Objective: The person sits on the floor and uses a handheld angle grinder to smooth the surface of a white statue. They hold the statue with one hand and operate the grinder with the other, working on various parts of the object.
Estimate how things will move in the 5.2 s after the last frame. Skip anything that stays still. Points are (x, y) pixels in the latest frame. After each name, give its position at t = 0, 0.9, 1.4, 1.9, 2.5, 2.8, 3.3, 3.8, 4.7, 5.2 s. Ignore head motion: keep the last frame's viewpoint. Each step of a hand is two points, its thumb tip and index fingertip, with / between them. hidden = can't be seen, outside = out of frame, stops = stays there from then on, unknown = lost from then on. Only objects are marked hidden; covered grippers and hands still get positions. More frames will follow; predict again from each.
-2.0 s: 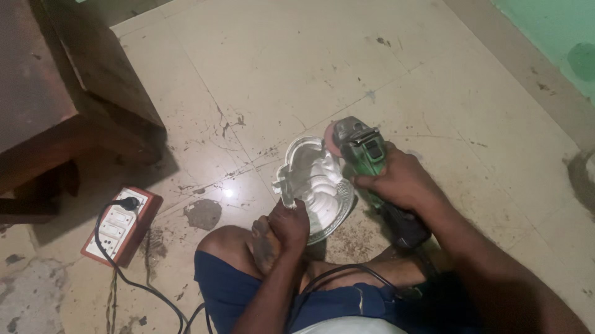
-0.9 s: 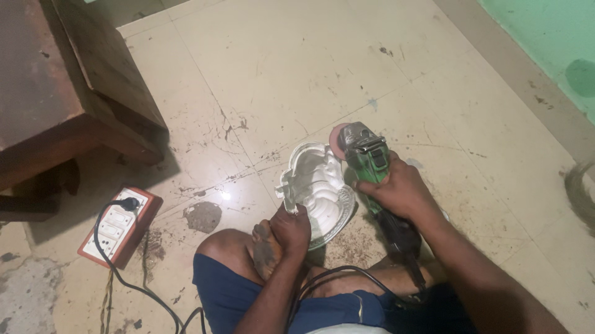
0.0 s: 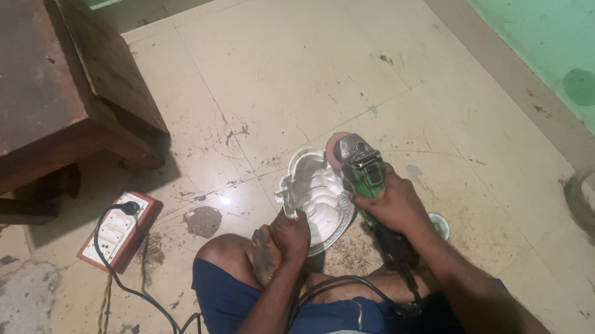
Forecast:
white statue: (316, 198) (316, 196) (322, 195) (325, 195) (325, 199) (327, 202) (331, 202) (332, 203) (338, 201) (340, 199)
green angle grinder: (369, 183) (367, 178) (400, 177) (397, 172) (368, 194) (349, 198) (355, 198) (356, 193) (354, 181) (336, 168)
left hand: (297, 208)/(292, 207) (298, 209)/(294, 206) (302, 207)/(298, 205) (306, 207)/(298, 202) (312, 207)/(302, 199) (315, 208)/(305, 202) (317, 208)/(307, 206) (317, 211)/(310, 208) (321, 211)/(310, 204) (321, 210)/(313, 199)
right hand: (353, 197)/(377, 168) (354, 194)/(376, 163) (388, 198)/(404, 168) (385, 194)/(405, 161) (353, 214)/(370, 179) (335, 216)/(354, 173) (338, 216)/(355, 186) (337, 211)/(355, 182) (342, 204)/(361, 158) (329, 195)/(340, 152)

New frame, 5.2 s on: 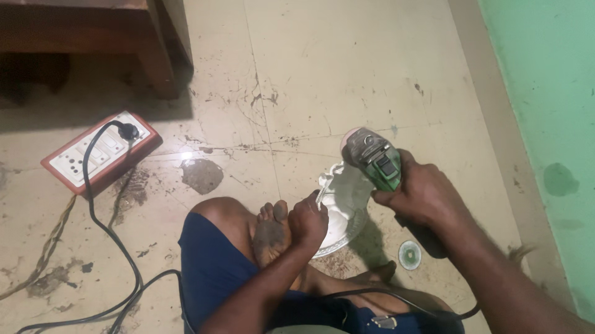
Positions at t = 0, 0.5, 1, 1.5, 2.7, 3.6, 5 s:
white statue: (344, 202) (348, 203) (346, 205) (340, 207) (336, 211) (338, 205) (332, 211)
green angle grinder: (387, 173) (395, 166) (396, 175) (381, 197) (376, 205) (394, 214) (367, 204)
right hand: (373, 196)/(392, 161) (383, 189)/(405, 165) (382, 197)/(401, 167) (364, 213)/(382, 186) (358, 216)/(378, 195) (374, 224)/(392, 205) (348, 212)/(374, 189)

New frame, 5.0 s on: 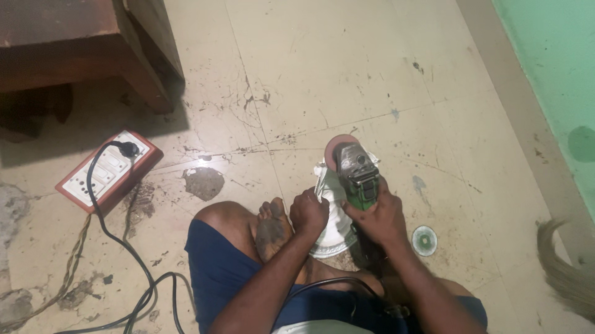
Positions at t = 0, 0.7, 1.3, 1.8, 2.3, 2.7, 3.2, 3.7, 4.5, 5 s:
white statue: (335, 202) (333, 200) (332, 201) (332, 200) (337, 198) (334, 201) (331, 201) (332, 201) (339, 196) (352, 187)
green angle grinder: (363, 193) (359, 193) (359, 188) (360, 190) (380, 184) (370, 180) (371, 186) (370, 184) (419, 207) (454, 283)
right hand: (344, 203)/(368, 176) (341, 204)/(363, 181) (342, 199)/(364, 173) (342, 200)/(363, 178) (364, 196)/(382, 177) (353, 194)/(374, 172) (351, 198)/(372, 181) (354, 196)/(374, 178) (411, 208)/(408, 202) (457, 286)/(437, 272)

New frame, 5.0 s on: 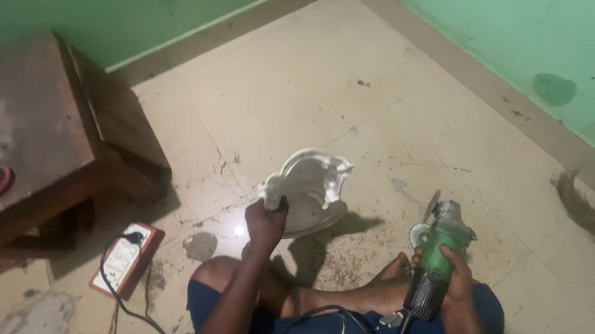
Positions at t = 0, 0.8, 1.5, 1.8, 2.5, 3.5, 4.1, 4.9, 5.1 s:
white statue: (307, 190) (338, 232) (322, 194) (286, 204) (288, 208) (288, 208) (290, 210) (284, 209) (282, 209)
green angle grinder: (443, 250) (438, 241) (428, 235) (421, 237) (378, 212) (378, 210) (385, 202) (374, 220) (375, 211)
left hand: (286, 199)/(280, 201) (311, 206)/(317, 197) (304, 192)/(305, 179) (316, 192)/(318, 193) (321, 197)/(321, 189) (317, 197)/(319, 187) (323, 200)/(323, 188) (312, 194)/(314, 187) (310, 195)/(313, 190)
right hand: (444, 252)/(426, 245) (438, 240)/(422, 226) (427, 232)/(413, 220) (410, 240)/(410, 231) (367, 222)/(370, 210) (370, 228)/(385, 198) (373, 210)/(376, 204) (367, 235)/(369, 216) (364, 227)/(372, 205)

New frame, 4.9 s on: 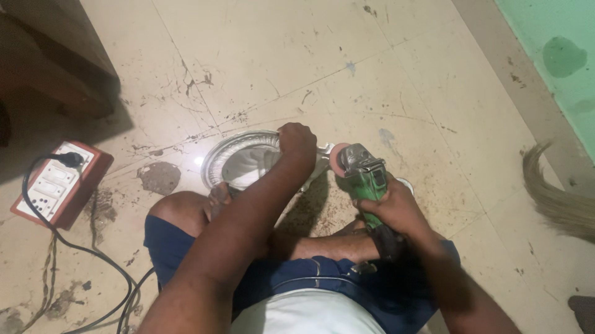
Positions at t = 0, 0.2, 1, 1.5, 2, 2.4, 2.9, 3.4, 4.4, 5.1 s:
white statue: (267, 163) (265, 163) (265, 164) (264, 164) (264, 164) (264, 164) (263, 163) (263, 164) (284, 166) (291, 160)
green angle grinder: (369, 188) (373, 180) (370, 175) (375, 177) (371, 176) (378, 186) (373, 193) (373, 197) (402, 217) (412, 221)
left hand: (301, 150)/(303, 142) (298, 151)/(301, 145) (297, 150)/(299, 142) (297, 149)/(298, 142) (296, 151)/(299, 145) (297, 148)/(299, 143) (297, 149)/(298, 144) (297, 151)/(297, 146) (282, 139)/(285, 135) (261, 158)/(246, 115)
right hand: (360, 204)/(364, 183) (359, 195)/(369, 171) (358, 189)/(368, 167) (363, 190)/(364, 172) (361, 196)/(373, 166) (366, 197)/(368, 179) (366, 192)/(361, 192) (363, 203)/(362, 194) (401, 226)/(387, 214) (411, 226)/(389, 222)

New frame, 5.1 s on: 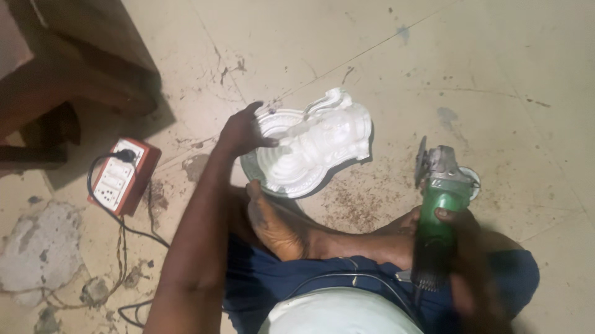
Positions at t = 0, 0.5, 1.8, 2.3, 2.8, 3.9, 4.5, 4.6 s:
green angle grinder: (443, 206) (434, 204) (337, 141) (349, 139) (339, 139) (416, 187) (431, 195) (433, 195)
left hand: (277, 145)/(260, 102) (246, 151)/(245, 149) (265, 147)/(262, 153) (267, 150)/(264, 153) (266, 149)/(263, 156) (252, 138)/(253, 137) (243, 136)/(243, 135) (242, 136)/(244, 136)
right hand: (438, 213)/(417, 207) (428, 208)/(410, 193) (323, 158)/(330, 134) (334, 153)/(344, 131) (324, 156)/(339, 130) (410, 193)/(403, 183) (427, 198)/(413, 194) (427, 198)/(413, 194)

